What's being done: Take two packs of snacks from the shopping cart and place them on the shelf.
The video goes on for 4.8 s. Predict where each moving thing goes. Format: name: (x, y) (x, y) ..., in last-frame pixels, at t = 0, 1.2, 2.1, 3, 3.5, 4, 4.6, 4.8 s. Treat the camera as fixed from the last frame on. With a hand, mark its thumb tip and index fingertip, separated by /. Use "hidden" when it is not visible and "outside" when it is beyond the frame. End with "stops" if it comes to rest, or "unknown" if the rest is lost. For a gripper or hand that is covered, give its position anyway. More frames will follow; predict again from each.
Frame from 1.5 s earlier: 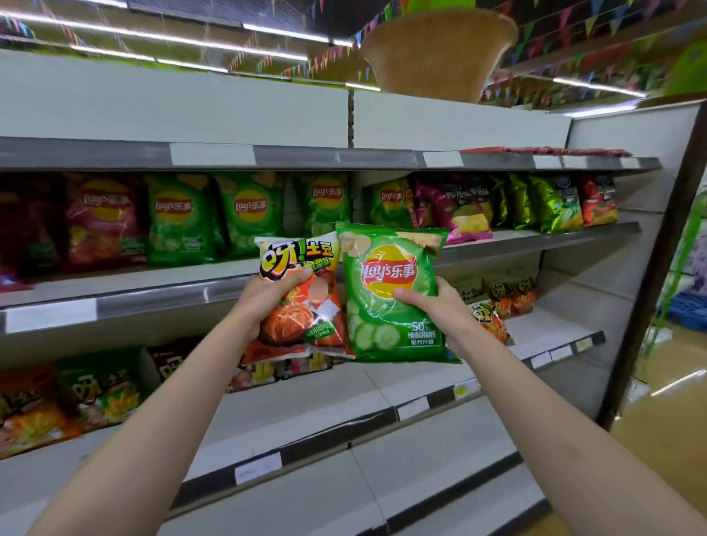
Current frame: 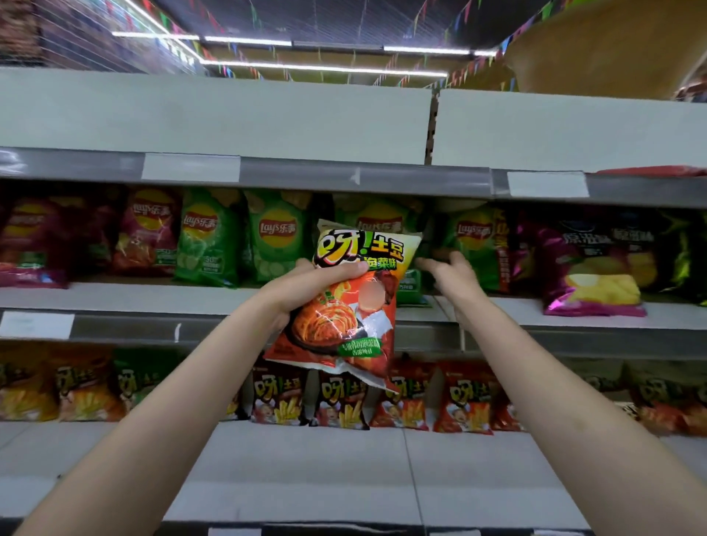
white and orange potato stick bag: (348, 304) outside outside outside outside outside outside outside
left hand: (376, 273)/(333, 270) outside/(540, 433) outside/(703, 535) outside outside outside/(675, 428) outside/(682, 426) (706, 429)/outside
right hand: (408, 253)/(430, 255) (627, 508)/(623, 465) outside outside outside outside outside/(702, 442) outside/(705, 422)

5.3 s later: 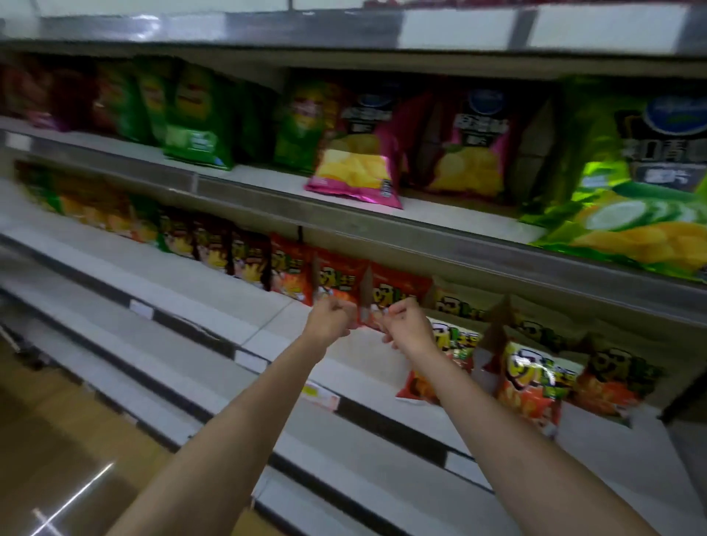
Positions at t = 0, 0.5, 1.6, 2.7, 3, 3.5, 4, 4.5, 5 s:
left hand: (349, 311)/(357, 313) (95, 303)/(106, 305) outside outside outside outside outside outside outside
right hand: (378, 311)/(390, 311) (111, 306)/(126, 298) outside outside outside outside outside outside outside

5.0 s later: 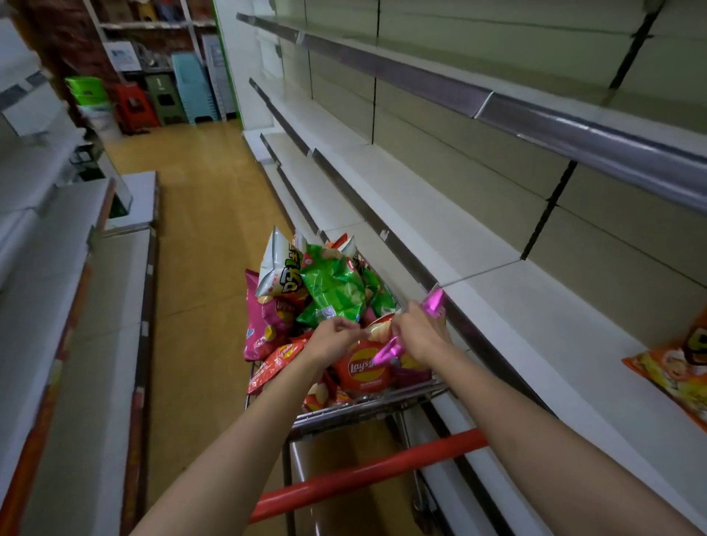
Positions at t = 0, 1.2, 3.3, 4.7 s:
shiny magenta chip bag: (411, 335) (272, 280) (418, 276) outside
green Lay's chip bag with red stripe: (334, 287) (338, 282) (516, 326) hidden
left hand: (368, 331)/(359, 330) (267, 251)/(264, 264) (384, 250)/(418, 266) unknown
right hand: (394, 325)/(398, 326) (331, 264)/(352, 236) (510, 315)/(515, 308) unknown

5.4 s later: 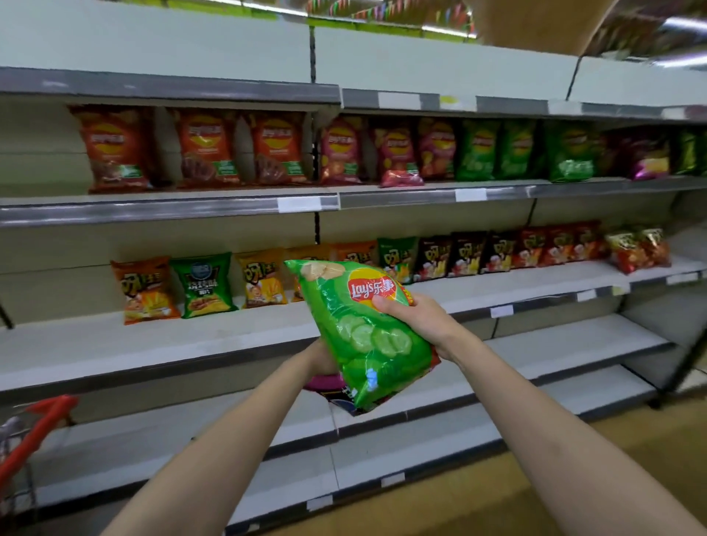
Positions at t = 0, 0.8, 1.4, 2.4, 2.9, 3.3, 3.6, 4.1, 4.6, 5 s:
shiny magenta chip bag: (337, 392) (465, 238) (485, 230) (578, 239) (614, 233) (647, 209) (646, 180) (626, 168) (645, 166) (653, 173)
green Lay's chip bag with red stripe: (365, 329) (528, 199) (562, 243) (656, 239) (682, 237) outside (701, 186) (656, 171) (623, 154) (611, 159)
left hand: (354, 357)/(352, 346) (465, 235)/(466, 266) (493, 238)/(477, 231) (595, 243)/(557, 233) (631, 238)/(589, 226) (665, 210)/(625, 203) (654, 182)/(641, 177) (626, 163)/(617, 160) (646, 160)/(624, 161) (651, 169)/(631, 167)
right hand: (370, 302)/(372, 307) (545, 192)/(527, 212) (581, 235)/(578, 252) (654, 234)/(657, 230) (683, 234)/(686, 230) outside (702, 183)/(701, 181) (664, 160)/(658, 164) (635, 142)/(629, 143) (625, 145)/(617, 152)

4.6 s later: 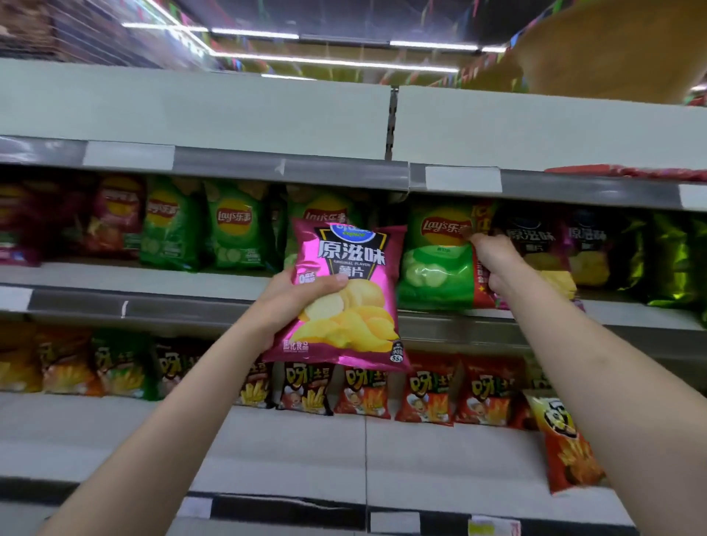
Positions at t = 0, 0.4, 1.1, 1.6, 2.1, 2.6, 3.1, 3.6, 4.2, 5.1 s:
shiny magenta chip bag: (342, 295) (377, 313) (416, 410) (488, 455) outside outside (678, 276) (630, 270) (693, 272) hidden
left hand: (347, 281)/(339, 272) (380, 302)/(366, 288) (428, 418)/(392, 375) (500, 454)/(451, 404) outside outside/(690, 375) (676, 283)/(619, 253) (610, 287)/(577, 265) (657, 313)/(634, 297) outside
right hand: (461, 235)/(470, 234) (454, 236)/(462, 248) (458, 346)/(443, 356) (492, 450)/(501, 406) outside outside (683, 254)/(679, 258) (640, 260)/(635, 270) (695, 294)/(682, 271) (408, 479)/(402, 458)

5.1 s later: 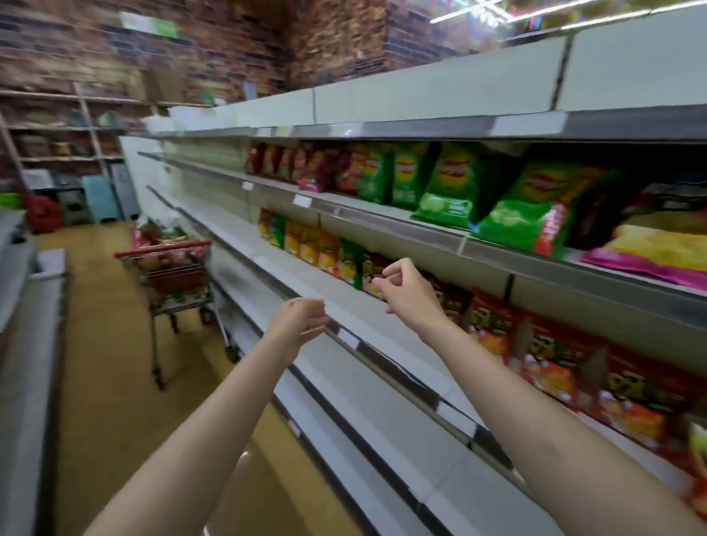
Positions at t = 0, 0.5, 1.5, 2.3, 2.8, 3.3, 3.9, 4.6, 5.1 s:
left hand: (323, 304)/(324, 305) (148, 287)/(158, 289) (108, 241)/(111, 243) (129, 219)/(132, 221) (135, 224)/(137, 227) (145, 214)/(147, 216) (144, 221)/(135, 224) (140, 213)/(139, 213) (140, 202)/(144, 210)
right hand: (373, 275)/(382, 274) (204, 262)/(209, 258) (140, 234)/(139, 233) (150, 217)/(149, 215) (148, 219)/(148, 218) (160, 210)/(160, 209) (162, 218)/(161, 217) (156, 216)/(159, 214) (151, 210)/(156, 209)

